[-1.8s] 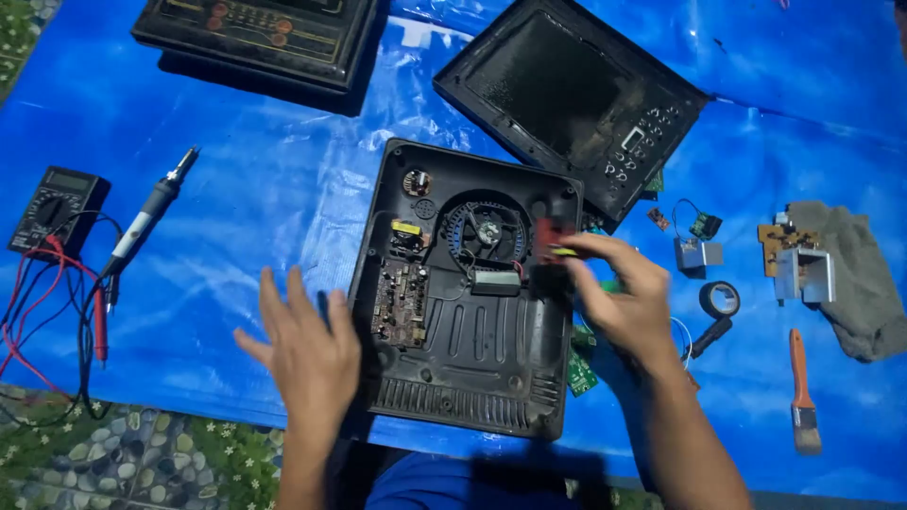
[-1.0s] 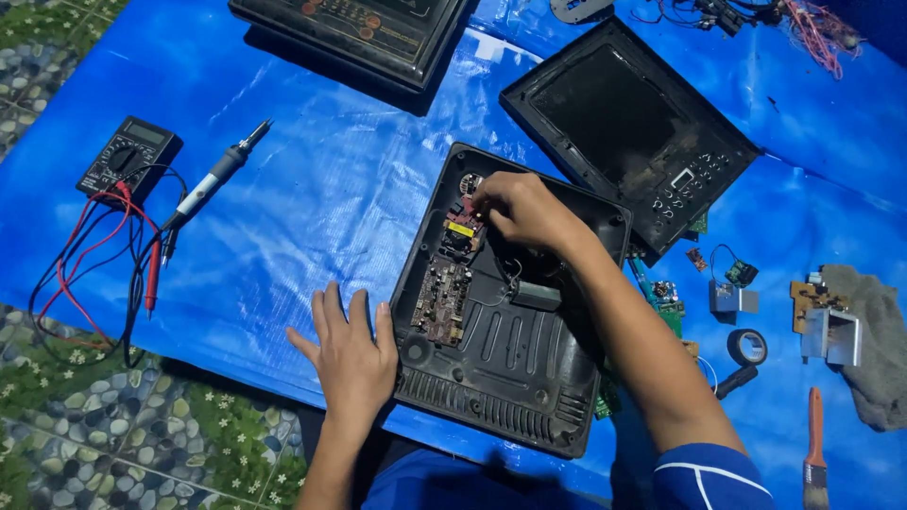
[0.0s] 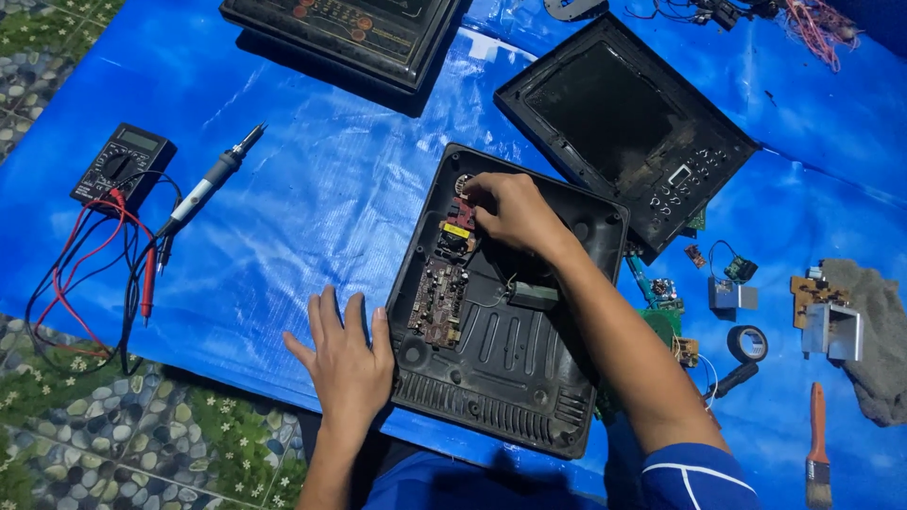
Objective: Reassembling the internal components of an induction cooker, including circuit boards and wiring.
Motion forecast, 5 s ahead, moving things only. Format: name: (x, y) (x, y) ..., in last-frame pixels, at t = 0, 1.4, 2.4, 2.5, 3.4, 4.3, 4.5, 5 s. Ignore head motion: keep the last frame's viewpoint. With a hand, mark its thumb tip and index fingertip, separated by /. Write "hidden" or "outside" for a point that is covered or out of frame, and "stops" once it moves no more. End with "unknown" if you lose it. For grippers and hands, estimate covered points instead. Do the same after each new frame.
large green circuit board: (662, 326) (662, 326) (662, 326) (662, 326) (745, 332) (785, 373) stops
long orange-brown circuit board: (706, 388) (706, 388) (706, 388) (706, 388) (706, 388) (696, 389) (694, 388) (736, 360)
thin white wire: (710, 370) (710, 370) (710, 370) (710, 370) (710, 370) (710, 370) (710, 370) (655, 342)
left hand: (381, 316)/(360, 301) (385, 320)/(363, 304) (394, 334)/(393, 312) (396, 334)/(393, 313) (397, 334)/(391, 315) (394, 338)/(388, 317) (395, 337)/(390, 317) (403, 334)/(396, 313)
right hand: (479, 211)/(466, 189) (452, 334)/(464, 280) (664, 378)/(696, 351) (682, 366)/(709, 348) (766, 359)/(781, 351) (666, 437)/(718, 400) (671, 439)/(721, 395) (752, 418)/(716, 376)

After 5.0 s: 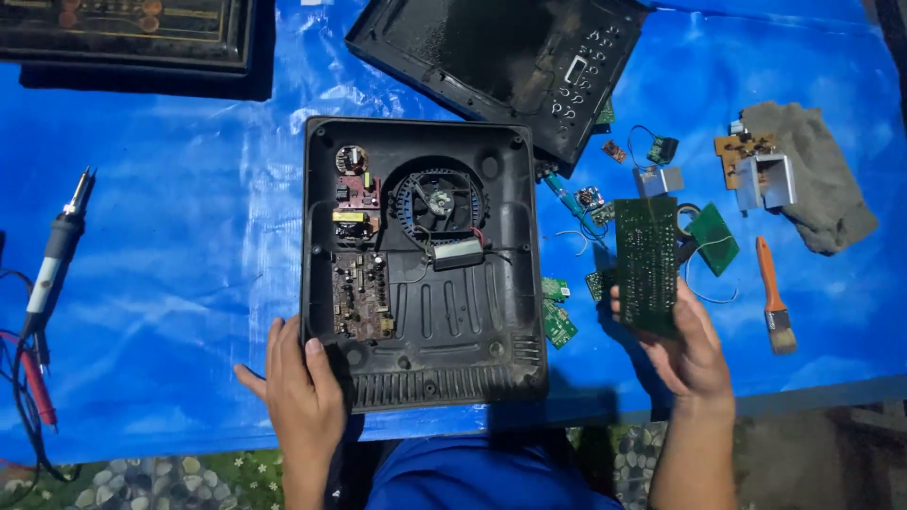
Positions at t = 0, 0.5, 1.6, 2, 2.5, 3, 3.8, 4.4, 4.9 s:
long orange-brown circuit board: (645, 265) (498, 298) (621, 265) (516, 313) (395, 334) (419, 330) (448, 296) (439, 306) (449, 306)
thin white wire: (572, 281) (510, 263) (623, 230) (532, 311) (653, 276) (623, 218) stops
left hand: (316, 344)/(306, 321) (315, 344)/(306, 318) (354, 366)/(322, 328) (543, 344)/(515, 290) (398, 316)/(441, 316) (399, 314)/(461, 317) (288, 355)/(271, 332) (308, 351)/(297, 342) (312, 350)/(296, 342)
right hand: (680, 305)/(645, 267) (524, 341)/(533, 278) (600, 300)/(612, 314) (510, 359)/(536, 340) (633, 285)/(625, 307) (523, 350)/(529, 280) (497, 326)/(474, 267) (498, 335)/(461, 278) (507, 335)/(475, 280)

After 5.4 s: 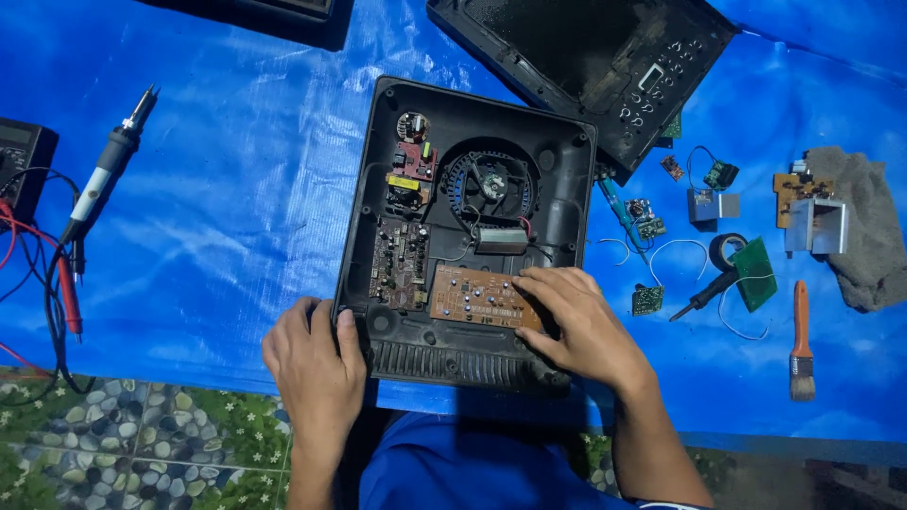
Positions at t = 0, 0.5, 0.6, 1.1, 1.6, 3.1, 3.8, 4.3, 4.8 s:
right hand: (524, 336)/(518, 279) (519, 336)/(515, 282) (520, 336)/(515, 281) (514, 335)/(510, 279) (498, 331)/(499, 281) (468, 308)/(472, 256) (675, 292)/(704, 259) (654, 288)/(668, 262) (642, 228)/(640, 191)

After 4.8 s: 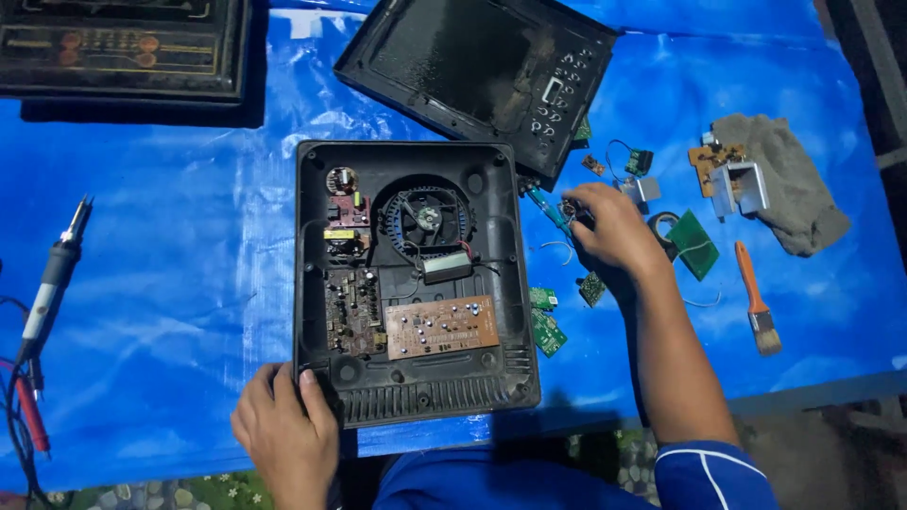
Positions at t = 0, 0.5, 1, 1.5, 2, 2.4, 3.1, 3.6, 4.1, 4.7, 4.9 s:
small blue circuit module: (572, 210) (604, 175) (589, 190) (536, 256) (604, 226) (624, 255) (380, 265) (375, 269) (390, 277) stops
small narrow green board: (585, 222) (583, 217) hidden hidden hidden hidden hidden hidden hidden (594, 355) (601, 318)
left hand: (308, 381)/(290, 374) (304, 380)/(289, 378) (303, 384)/(264, 366) (497, 321)/(472, 263) (545, 341)/(557, 361) (574, 285)/(589, 306) (588, 392)/(587, 385) (585, 391)/(591, 373) (585, 393)/(583, 388) (564, 346)/(575, 362) (541, 327)/(559, 338)
right hand: (578, 227)/(567, 194) (607, 184)/(610, 164) (586, 203)/(594, 178) (533, 265)/(540, 242) (591, 232)/(607, 211) (620, 269)/(620, 241) (383, 280)/(370, 251) (375, 279)/(375, 258) (393, 283)/(388, 252) (614, 352)/(577, 314) (604, 331)/(592, 315)

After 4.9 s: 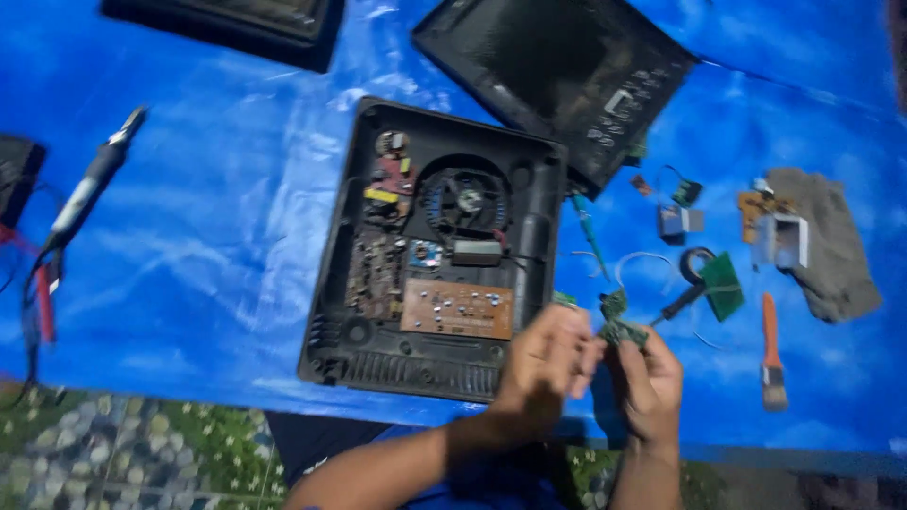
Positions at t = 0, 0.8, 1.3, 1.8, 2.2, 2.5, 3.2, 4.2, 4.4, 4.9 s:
large green circuit board: (721, 285) (721, 285) (721, 285) (721, 285) (721, 285) (721, 285) (721, 285) (723, 272) (765, 270) (798, 281)
small narrow green board: (624, 334) (658, 305) (641, 313) (638, 317) stops
green board with metal connector: (568, 341) (568, 341) (568, 341) (568, 341) (568, 341) (568, 341) (578, 328) (599, 310) stops
thin white wire: (699, 333) (699, 333) (699, 333) (699, 333) (699, 333) (699, 333) (699, 333) (721, 285) (754, 261) (759, 276)
left hand: (573, 325)/(588, 339) (595, 358)/(597, 311) (587, 379)/(578, 357) (279, 307)/(251, 283) (281, 308)/(297, 298) (287, 308)/(304, 303) (290, 305)/(305, 302) stops
right hand: (624, 348)/(614, 331) (651, 312)/(658, 299) (639, 321)/(648, 300) (627, 321)/(633, 308) (624, 324)/(638, 292) (625, 321)/(638, 297) (577, 345)/(582, 311) (724, 287)/(743, 258) (774, 276)/(800, 255) (817, 284)/(864, 250)

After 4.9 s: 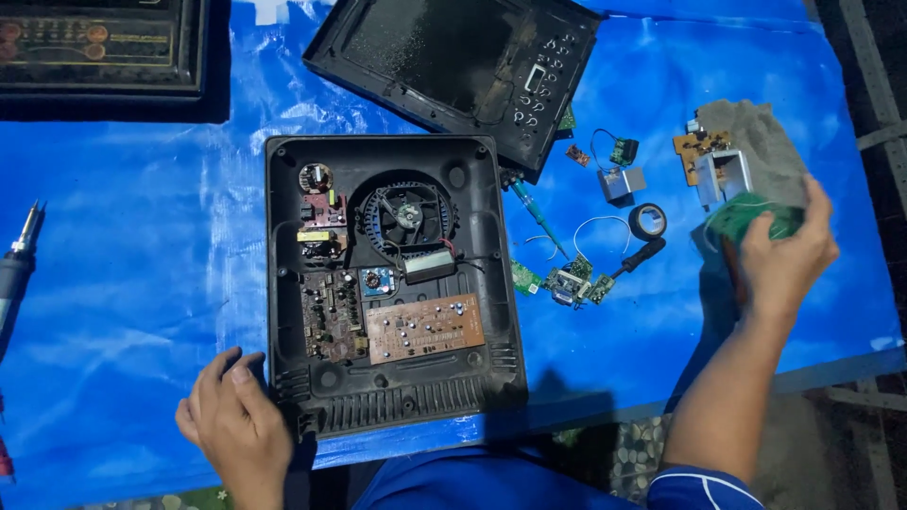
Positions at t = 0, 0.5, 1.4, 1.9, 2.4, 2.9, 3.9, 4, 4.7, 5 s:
large green circuit board: (753, 222) (681, 281) (484, 224) (478, 211) (473, 218) (475, 219) (522, 260) (495, 298) (451, 327) (530, 282)
thin white wire: (714, 224) (699, 234) (668, 255) stops
right hand: (772, 220)/(811, 179) (695, 274)/(697, 255) (492, 252)/(495, 217) (481, 248)/(486, 205) (476, 260)/(488, 212) (495, 235)/(504, 195) (563, 263)/(552, 240) (535, 288)/(521, 270) (485, 314)/(471, 301) (567, 285)/(561, 259)

